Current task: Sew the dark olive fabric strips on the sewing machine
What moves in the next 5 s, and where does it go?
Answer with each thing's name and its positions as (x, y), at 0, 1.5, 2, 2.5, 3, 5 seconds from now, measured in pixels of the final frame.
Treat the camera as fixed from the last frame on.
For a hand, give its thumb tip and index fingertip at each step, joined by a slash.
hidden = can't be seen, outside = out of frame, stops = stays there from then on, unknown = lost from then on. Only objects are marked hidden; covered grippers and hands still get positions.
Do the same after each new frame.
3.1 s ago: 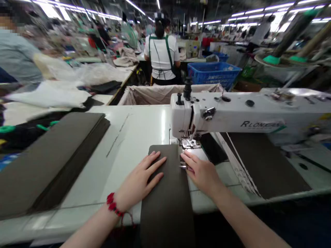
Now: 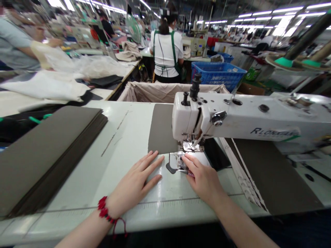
dark olive fabric strip: (163, 127) (163, 120) (130, 179) (146, 200) (145, 206) (36, 153)
dark olive fabric strip: (274, 172) (274, 172) (274, 172) (274, 172) (274, 172) (279, 179)
thread snips: (186, 172) (187, 171) (188, 171) (230, 216) (206, 241) (297, 240)
left hand: (160, 177)/(164, 158) (175, 133)/(176, 127) (132, 183)/(141, 166) (139, 203)/(153, 192) (155, 202)/(162, 179) (38, 137)/(23, 136)
right hand: (191, 172)/(183, 157) (189, 172)/(183, 158) (189, 173)/(184, 162) (219, 220)/(220, 223) (202, 247)/outside (292, 230)/(281, 201)

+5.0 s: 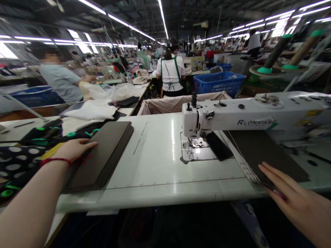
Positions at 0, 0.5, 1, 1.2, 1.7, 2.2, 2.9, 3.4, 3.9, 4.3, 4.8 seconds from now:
dark olive fabric strip: (266, 157) (268, 159) (186, 193) (177, 196) (183, 185) (183, 180) (183, 177) (181, 167) (180, 151) (178, 142) (176, 134)
thread snips: (277, 192) (287, 206) (211, 179) (193, 173) (196, 161) stops
right hand: (275, 188)/(263, 168) (295, 205)/(274, 181) outside/(177, 243) (192, 177)/(185, 165) (199, 161)/(192, 152) stops

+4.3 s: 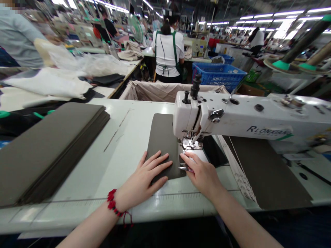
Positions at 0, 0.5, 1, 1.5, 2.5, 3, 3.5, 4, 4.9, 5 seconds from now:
dark olive fabric strip: (165, 143) (164, 132) (164, 124) (164, 124) (125, 160) (148, 193) (149, 200) (149, 200) (144, 193) (138, 183)
thread snips: (185, 168) (186, 169) (186, 169) (186, 168) (188, 168) (220, 233) (219, 221) (210, 217) (289, 220) (290, 221)
right hand: (188, 168)/(182, 155) (189, 168)/(182, 154) (189, 168)/(183, 154) (189, 168)/(183, 155) (190, 170)/(185, 158) (219, 238)/(217, 240) (216, 225)/(218, 229) (210, 224)/(212, 231) (275, 215)/(272, 202) (274, 212)/(275, 190)

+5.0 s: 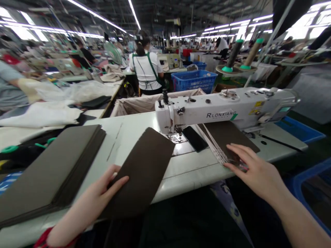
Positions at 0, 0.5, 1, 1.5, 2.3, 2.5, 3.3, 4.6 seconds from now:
dark olive fabric strip: (140, 176) (49, 169) (56, 167) stops
dark olive fabric strip: (229, 141) (230, 142) (160, 196) (153, 186) (161, 183) (162, 183) (160, 172) (155, 139)
thread snips: (239, 165) (251, 173) (200, 163) (167, 156) (176, 158) stops
left hand: (124, 179)/(121, 173) (41, 154)/(31, 161) (162, 193)/(169, 174) (156, 182)/(163, 167) unknown
right hand: (230, 164)/(230, 151) (248, 175)/(239, 160) outside (168, 155)/(163, 145) (178, 157)/(172, 148) stops

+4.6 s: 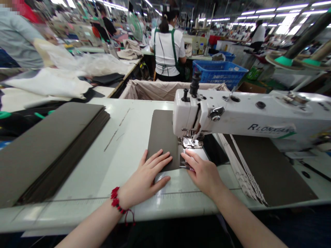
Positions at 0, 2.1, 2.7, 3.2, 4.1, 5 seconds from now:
dark olive fabric strip: (164, 138) hidden (136, 182) (141, 187) (146, 180) (46, 140)
thread snips: (186, 167) (188, 166) (209, 189) (223, 245) (229, 229) (294, 240)
right hand: (190, 167)/(182, 154) (192, 168)/(184, 155) (209, 193)/(200, 176) (219, 246)/(216, 242) (218, 227)/(217, 214) (287, 229)/(295, 208)

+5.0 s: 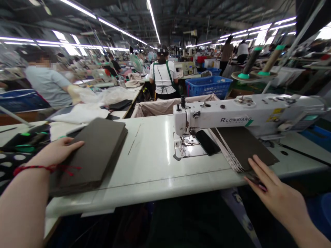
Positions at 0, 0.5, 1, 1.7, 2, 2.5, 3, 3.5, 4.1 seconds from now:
dark olive fabric strip: (245, 147) (246, 146) (186, 191) (176, 180) (176, 179) (175, 177) (175, 174) (174, 165) (172, 150)
thread snips: (257, 183) (267, 179) (222, 166) (188, 156) stops
right hand: (255, 179)/(253, 162) (273, 181)/(259, 164) unknown

